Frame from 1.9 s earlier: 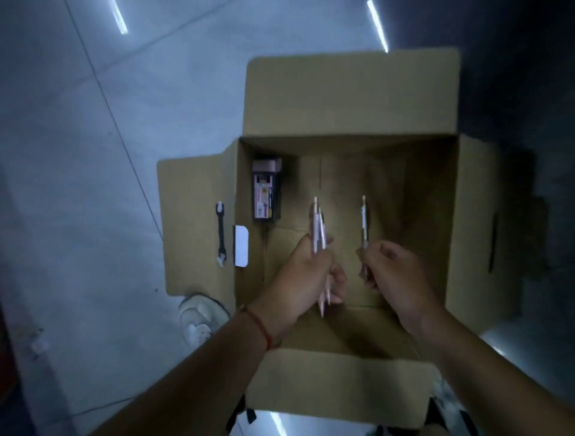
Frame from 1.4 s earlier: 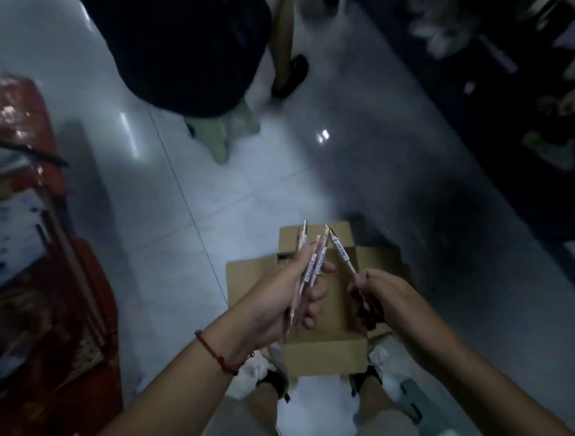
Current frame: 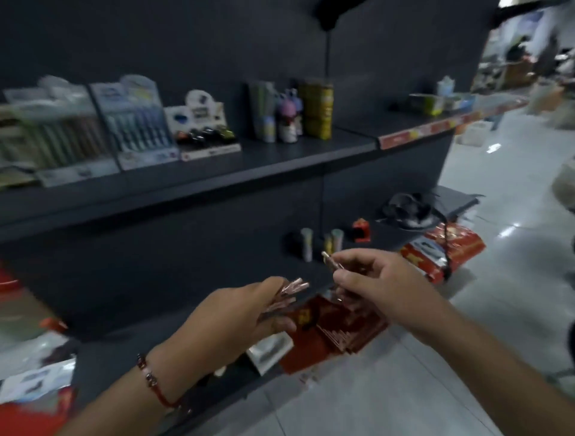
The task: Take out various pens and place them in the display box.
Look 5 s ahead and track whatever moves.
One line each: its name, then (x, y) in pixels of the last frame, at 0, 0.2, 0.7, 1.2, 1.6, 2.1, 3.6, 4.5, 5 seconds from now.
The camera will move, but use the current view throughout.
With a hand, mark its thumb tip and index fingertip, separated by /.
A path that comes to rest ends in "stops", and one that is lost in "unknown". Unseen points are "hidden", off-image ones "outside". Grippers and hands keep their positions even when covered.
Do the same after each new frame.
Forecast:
rose-pink pen: (335, 269) (209, 219) (119, 152) (84, 123) (74, 132) (68, 133) hidden hidden hidden
rose-pink pen: (289, 290) (157, 236) (33, 172) (51, 159) (40, 160) (17, 149) (82, 124) (87, 134) (60, 125)
rose-pink pen: (285, 289) (158, 237) (35, 176) (53, 163) (42, 163) (22, 154) (15, 154) (30, 163) (23, 158)
rose-pink pen: (279, 303) (165, 248) (48, 188) (61, 172) (55, 173) (39, 163) (28, 162) (40, 169) (30, 160)
left hand: (299, 320)/(294, 289) (172, 258)/(172, 242) (56, 191)/(65, 187) (67, 173)/(71, 164) (53, 172)/(65, 168) (28, 160)/(48, 160) (31, 156)/(35, 172) (47, 168)/(38, 180) (43, 165)/(36, 161)
right hand: (333, 272)/(326, 263) (214, 202)/(209, 198) (146, 138)/(145, 137) (90, 111)/(90, 107) (75, 123)/(75, 113) (69, 127)/(70, 112) (101, 106)/(96, 102) (89, 125)/(93, 124) (50, 165)/(41, 156)

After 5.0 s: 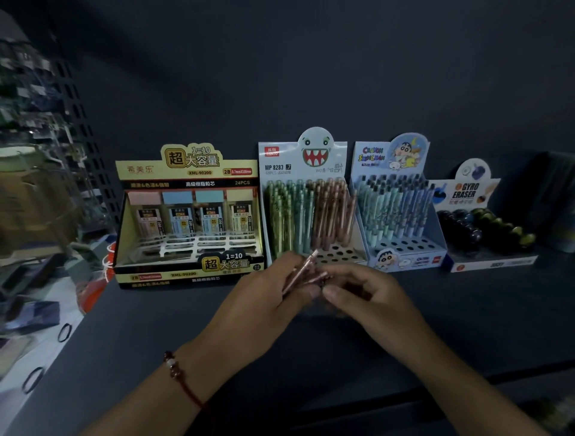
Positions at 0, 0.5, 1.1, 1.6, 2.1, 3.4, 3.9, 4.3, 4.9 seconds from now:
rose-pink pen: (304, 280) (312, 291) (362, 276) (368, 205) (344, 216) (345, 218) hidden hidden hidden
rose-pink pen: (299, 274) (312, 287) (304, 276) (310, 287) (309, 292) (309, 286) (323, 291) (337, 285) (376, 256)
left hand: (318, 289)/(316, 285) (332, 308)/(318, 302) (317, 279)/(313, 299) (315, 289)/(316, 295) (314, 293)/(314, 297) (309, 290)/(313, 291) (328, 303)/(336, 288) (332, 300)/(338, 290) (326, 305)/(336, 278)
right hand: (325, 289)/(317, 271) (330, 298)/(327, 286) (397, 243)/(393, 231) (401, 173)/(399, 162) (357, 184)/(356, 174) (348, 226)/(353, 197) (338, 294)/(331, 275) (353, 282)/(350, 265) (411, 235)/(408, 220)

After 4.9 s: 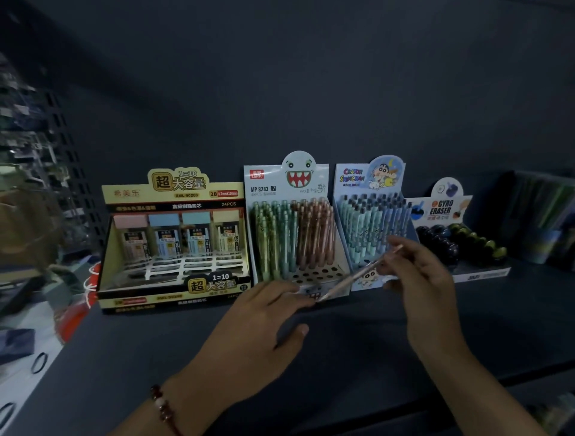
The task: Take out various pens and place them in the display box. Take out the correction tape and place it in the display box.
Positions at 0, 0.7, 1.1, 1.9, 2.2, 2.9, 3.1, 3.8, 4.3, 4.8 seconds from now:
rose-pink pen: (358, 273) (348, 240) (336, 239) (333, 239) (338, 242) hidden hidden hidden hidden hidden
left hand: (310, 324)/(320, 297) (308, 330)/(315, 286) (308, 327)/(316, 286) (311, 333)/(319, 291) (322, 344)/(338, 314) unknown
right hand: (390, 252)/(385, 238) (359, 220)/(355, 205) (341, 221)/(334, 207) (335, 235)/(333, 223) (362, 271)/(357, 252) unknown

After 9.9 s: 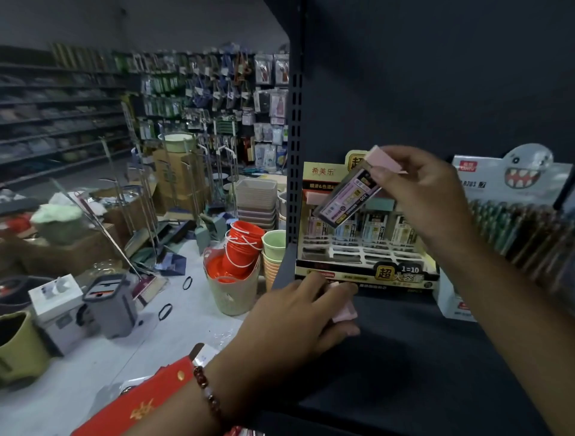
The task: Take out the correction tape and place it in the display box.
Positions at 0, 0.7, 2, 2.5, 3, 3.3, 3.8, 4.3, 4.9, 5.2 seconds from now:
pink-capped correction tape case: (357, 189) (329, 211) (316, 223) (316, 223) (316, 223) (316, 223) (316, 223) (316, 223) hidden hidden
pink-capped correction tape case: (341, 307) (338, 301) (332, 295) (330, 275) (380, 254) (374, 215) (333, 194) (333, 210) (320, 221) (317, 222)
pink-capped correction tape case: (345, 314) (341, 307) (335, 300) (307, 282) (336, 297) (342, 294) stops
left hand: (359, 325)/(352, 285) (355, 315)/(352, 270) (351, 304)/(347, 263) (311, 270)/(319, 254) (351, 302)/(339, 263) (355, 306)/(346, 260) (348, 297)/(340, 257) (349, 301)/(340, 260) (349, 305)/(342, 255) (349, 305)/(343, 254)
right hand: (377, 167)/(374, 149) (348, 191)/(341, 174) (343, 230)/(331, 193) (328, 284)/(325, 266) (395, 231)/(395, 204) (392, 191)/(393, 166) (346, 176)/(346, 154) (347, 194)/(349, 175) (331, 207)/(326, 187) (328, 206)/(321, 186)

